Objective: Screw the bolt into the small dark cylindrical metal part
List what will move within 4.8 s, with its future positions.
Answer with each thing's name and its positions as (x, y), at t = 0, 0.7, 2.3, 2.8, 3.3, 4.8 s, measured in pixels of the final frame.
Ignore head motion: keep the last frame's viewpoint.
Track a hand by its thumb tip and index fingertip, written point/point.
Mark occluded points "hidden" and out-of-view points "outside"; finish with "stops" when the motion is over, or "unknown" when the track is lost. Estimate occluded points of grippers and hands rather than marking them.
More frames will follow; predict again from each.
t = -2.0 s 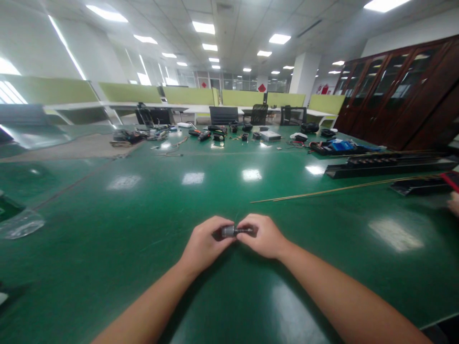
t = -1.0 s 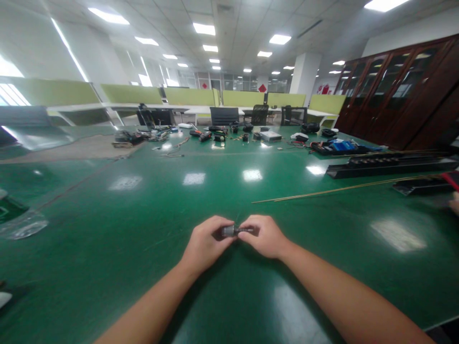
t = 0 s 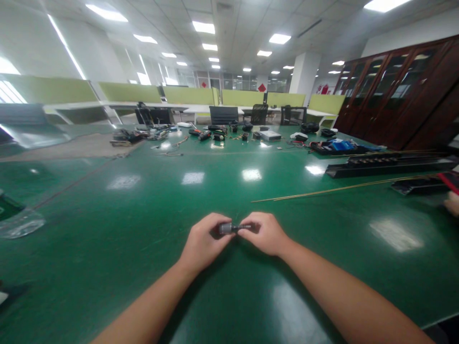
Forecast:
small dark cylindrical metal part with bolt: (226, 228) (224, 227) (175, 230) (115, 277) outside outside
left hand: (232, 232)/(230, 224) (231, 232)/(229, 223) (182, 238)/(176, 229) unknown
right hand: (240, 232)/(240, 231) (242, 230)/(241, 228) (243, 219)/(251, 231) (239, 231)/(243, 233) (237, 237)/(240, 234) (235, 247)/(233, 235)

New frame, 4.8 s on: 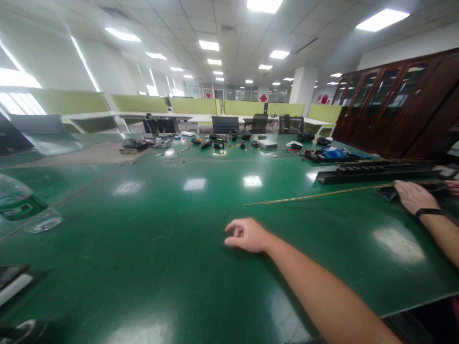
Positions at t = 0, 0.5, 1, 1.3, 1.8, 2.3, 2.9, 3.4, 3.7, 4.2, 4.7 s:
small dark cylindrical metal part with bolt: (26, 331) (95, 270) (137, 234) (215, 227) (221, 233) stops
right hand: (225, 245)/(225, 235) (225, 245)/(225, 236) (225, 247)/(225, 238) (229, 241)/(227, 237) (236, 244)/(231, 241) (233, 244)/(229, 239) (235, 233)/(232, 230) (235, 237)/(231, 232) (233, 236)/(230, 231) stops

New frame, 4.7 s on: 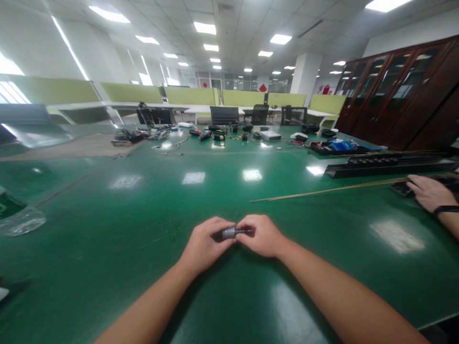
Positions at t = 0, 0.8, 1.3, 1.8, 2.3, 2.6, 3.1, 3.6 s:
small dark cylindrical metal part with bolt: (228, 233) (227, 232) (227, 232) (227, 231) (225, 230) (223, 227) (222, 225) (221, 224)
left hand: (235, 238)/(236, 229) (234, 237)/(236, 229) (234, 238)/(235, 228) (233, 237)/(234, 228) (231, 234)/(232, 225) (229, 233)/(230, 222) (227, 230)/(228, 219) (225, 228)/(227, 218)
right hand: (238, 237)/(235, 233) (239, 236)/(236, 234) (239, 236)/(237, 234) (239, 235)/(238, 233) (240, 233)/(240, 231) (241, 230)/(241, 229) (243, 228)/(242, 227) (244, 227)/(243, 226)

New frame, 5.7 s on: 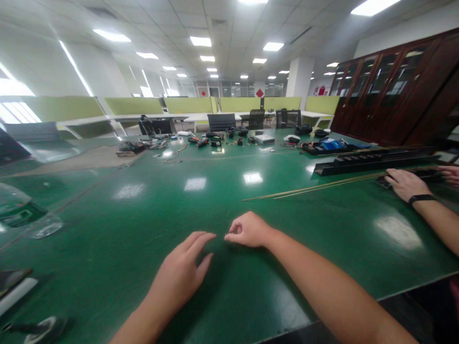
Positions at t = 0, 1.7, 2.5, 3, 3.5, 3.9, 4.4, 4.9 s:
small dark cylindrical metal part with bolt: (44, 330) (44, 330) (171, 233) (205, 207) (214, 217) (216, 223) stops
right hand: (224, 240)/(230, 237) (221, 240)/(228, 241) (221, 242)/(227, 241) (226, 228)/(230, 230) (228, 230)/(228, 230) (229, 228)/(228, 229) (229, 230)/(225, 224) (229, 230)/(225, 222)

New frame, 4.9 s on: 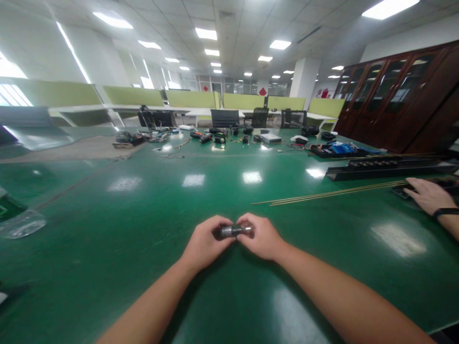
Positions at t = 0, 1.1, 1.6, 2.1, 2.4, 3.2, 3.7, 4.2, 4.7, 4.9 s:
right hand: (241, 237)/(236, 227) (242, 239)/(236, 235) (239, 237)/(235, 234) (238, 236)/(236, 233) (236, 235)/(236, 233) (237, 231)/(236, 230) stops

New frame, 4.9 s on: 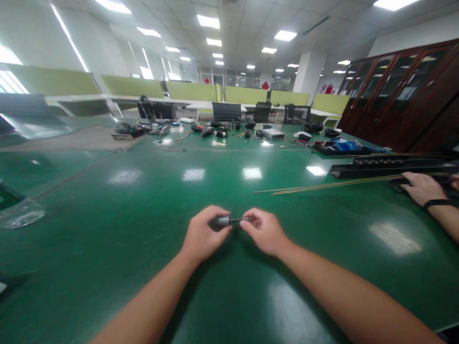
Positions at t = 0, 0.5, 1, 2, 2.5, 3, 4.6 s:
small dark cylindrical metal part with bolt: (224, 221) (221, 219) (213, 201) hidden hidden hidden outside
left hand: (230, 225)/(229, 217) (228, 223)/(226, 216) (220, 206)/(212, 197) unknown
right hand: (242, 223)/(242, 222) (243, 218)/(245, 223) (244, 216)/(253, 236) (249, 210)/(254, 230) (244, 218)/(253, 236) (236, 234)/(248, 241) (235, 234)/(240, 251)

